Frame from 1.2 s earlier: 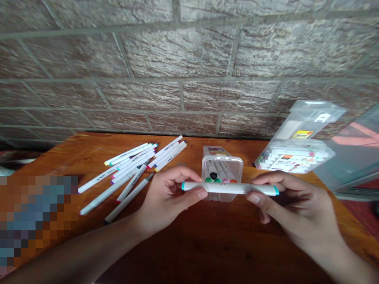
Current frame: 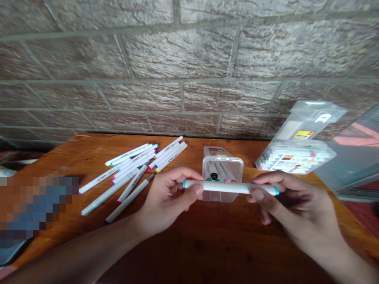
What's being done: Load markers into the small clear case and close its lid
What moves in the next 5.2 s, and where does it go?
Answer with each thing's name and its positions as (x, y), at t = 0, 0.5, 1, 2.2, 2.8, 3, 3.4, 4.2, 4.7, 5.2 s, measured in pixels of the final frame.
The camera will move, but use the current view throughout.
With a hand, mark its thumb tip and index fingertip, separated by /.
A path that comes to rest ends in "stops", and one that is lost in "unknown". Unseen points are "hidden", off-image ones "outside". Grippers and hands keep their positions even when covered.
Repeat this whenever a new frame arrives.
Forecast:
left hand: (205, 188)/(203, 183) (208, 192)/(203, 187) (204, 188)/(201, 184) (205, 190)/(202, 187) (206, 191)/(202, 188) (206, 190)/(202, 186) (200, 180)/(204, 178) (190, 171)/(201, 172) stops
right hand: (250, 188)/(252, 187) (247, 192)/(250, 188) (248, 192)/(251, 189) (247, 193)/(249, 191) (246, 196)/(250, 192) (248, 193)/(250, 189) (257, 187)/(252, 184) (270, 178)/(254, 176) (272, 177)/(256, 175) (273, 176)/(256, 175)

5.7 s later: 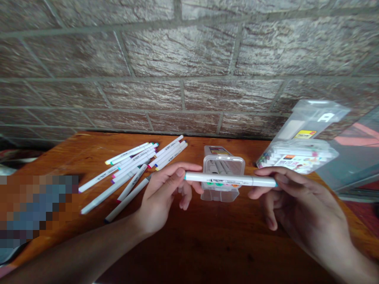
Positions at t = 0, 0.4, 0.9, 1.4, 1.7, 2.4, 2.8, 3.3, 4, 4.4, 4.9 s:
white marker with teal ends: (230, 179) (230, 178) (230, 178) (231, 179) (230, 180) (231, 190) stops
left hand: (186, 168)/(201, 169) (186, 167)/(201, 167) (186, 166)/(201, 168) (196, 172)/(203, 172) (197, 175)/(203, 177) (208, 190)/(204, 187) (209, 191)/(208, 186) (208, 194)/(208, 184) (210, 196)/(209, 185) (209, 195)/(208, 183) (208, 194)/(208, 183)
right hand: (275, 173)/(258, 173) (276, 172)/(257, 171) (277, 172)/(257, 172) (277, 172)/(259, 174) (272, 177)/(258, 177) (250, 191)/(247, 189) (244, 195)/(244, 188) (247, 192)/(245, 188) (243, 196)/(245, 187) (243, 198)/(245, 187) (244, 200)/(245, 188)

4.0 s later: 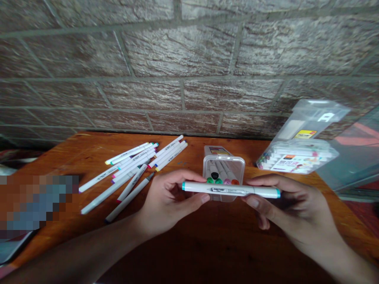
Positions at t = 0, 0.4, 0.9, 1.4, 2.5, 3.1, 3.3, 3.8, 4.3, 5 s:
left hand: (210, 196)/(208, 185) (209, 195)/(208, 183) (208, 194)/(208, 183) (207, 193)/(207, 183) (204, 185)/(206, 187) (205, 195)/(208, 187) (205, 195)/(207, 187) (204, 194)/(205, 188) (203, 194)/(206, 187) (206, 194)/(207, 189)
right hand: (243, 196)/(245, 187) (243, 198)/(245, 187) (244, 200)/(245, 188) (243, 199)/(245, 188) (249, 192)/(245, 189) (253, 193)/(245, 189) (250, 194)/(245, 190) (250, 195)/(244, 191) (250, 193)/(244, 191) (250, 198)/(244, 193)

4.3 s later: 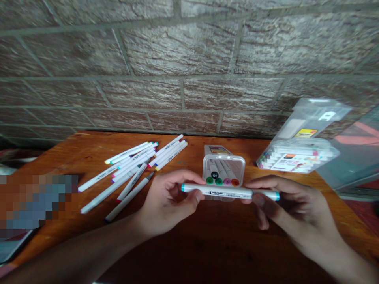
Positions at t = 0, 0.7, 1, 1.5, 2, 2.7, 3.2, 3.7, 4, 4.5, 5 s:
left hand: (202, 193)/(206, 187) (206, 193)/(207, 189) (203, 193)/(206, 188) (205, 194)/(206, 189) (203, 192)/(205, 189) (200, 195)/(205, 190) (202, 195)/(204, 191) (201, 194)/(204, 193) (201, 193)/(204, 192) (198, 195)/(204, 193) (198, 197)/(205, 195)
right hand: (250, 193)/(244, 191) (250, 197)/(244, 192) (251, 195)/(244, 191) (249, 194)/(243, 191) (249, 194)/(243, 192) (248, 197)/(243, 194) (243, 199)/(241, 192) (249, 196)/(244, 190) (248, 198)/(244, 194) (255, 200)/(243, 196) (255, 203)/(243, 198)

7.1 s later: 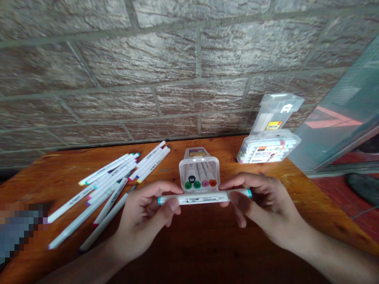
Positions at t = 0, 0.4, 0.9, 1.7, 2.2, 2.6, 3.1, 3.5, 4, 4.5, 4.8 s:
white marker with teal ends: (205, 197) (205, 198) (206, 198) (206, 200) (206, 199) (206, 199) (207, 195) (207, 189) (202, 184) (202, 182) (201, 181)
left hand: (179, 197)/(182, 196) (178, 195)/(183, 194) (178, 197)/(183, 194) (180, 202)/(185, 198) (180, 201)/(183, 196) (185, 202)/(183, 198) (183, 195)/(185, 194) (176, 190)/(185, 188) (166, 180)/(181, 179) (163, 178)/(180, 176) (162, 178)/(179, 175)
right hand: (225, 195)/(220, 194) (227, 195)/(222, 193) (225, 199)/(222, 196) (226, 196)/(223, 198) (227, 197)/(223, 197) (220, 197)/(222, 197) (225, 194)/(221, 191) (229, 183)/(226, 181) (233, 178)/(226, 176) (241, 171)/(226, 171) (242, 170)/(226, 171)

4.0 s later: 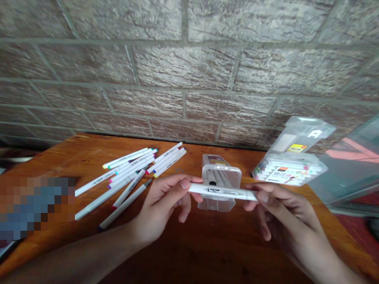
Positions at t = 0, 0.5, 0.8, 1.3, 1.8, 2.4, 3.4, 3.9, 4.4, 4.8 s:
white marker with teal ends: (224, 192) (225, 190) (225, 189) (225, 188) (225, 188) (222, 188) (271, 164) (259, 176) (267, 187) (272, 193)
left hand: (192, 180)/(203, 182) (191, 178)/(204, 179) (188, 178)/(203, 179) (184, 179)/(202, 178) (182, 179)/(202, 179) (191, 182)/(199, 177) (301, 169)/(295, 146) (265, 191)/(295, 173) (289, 201)/(297, 184) (293, 206)/(296, 193)
right hand: (257, 192)/(248, 188) (265, 188)/(249, 184) (267, 187)/(250, 184) (268, 185)/(251, 182) (268, 185)/(252, 182) (256, 194)/(246, 187) (258, 162)/(251, 154) (254, 173)/(248, 162) (254, 177)/(249, 166) (255, 177)/(250, 167)

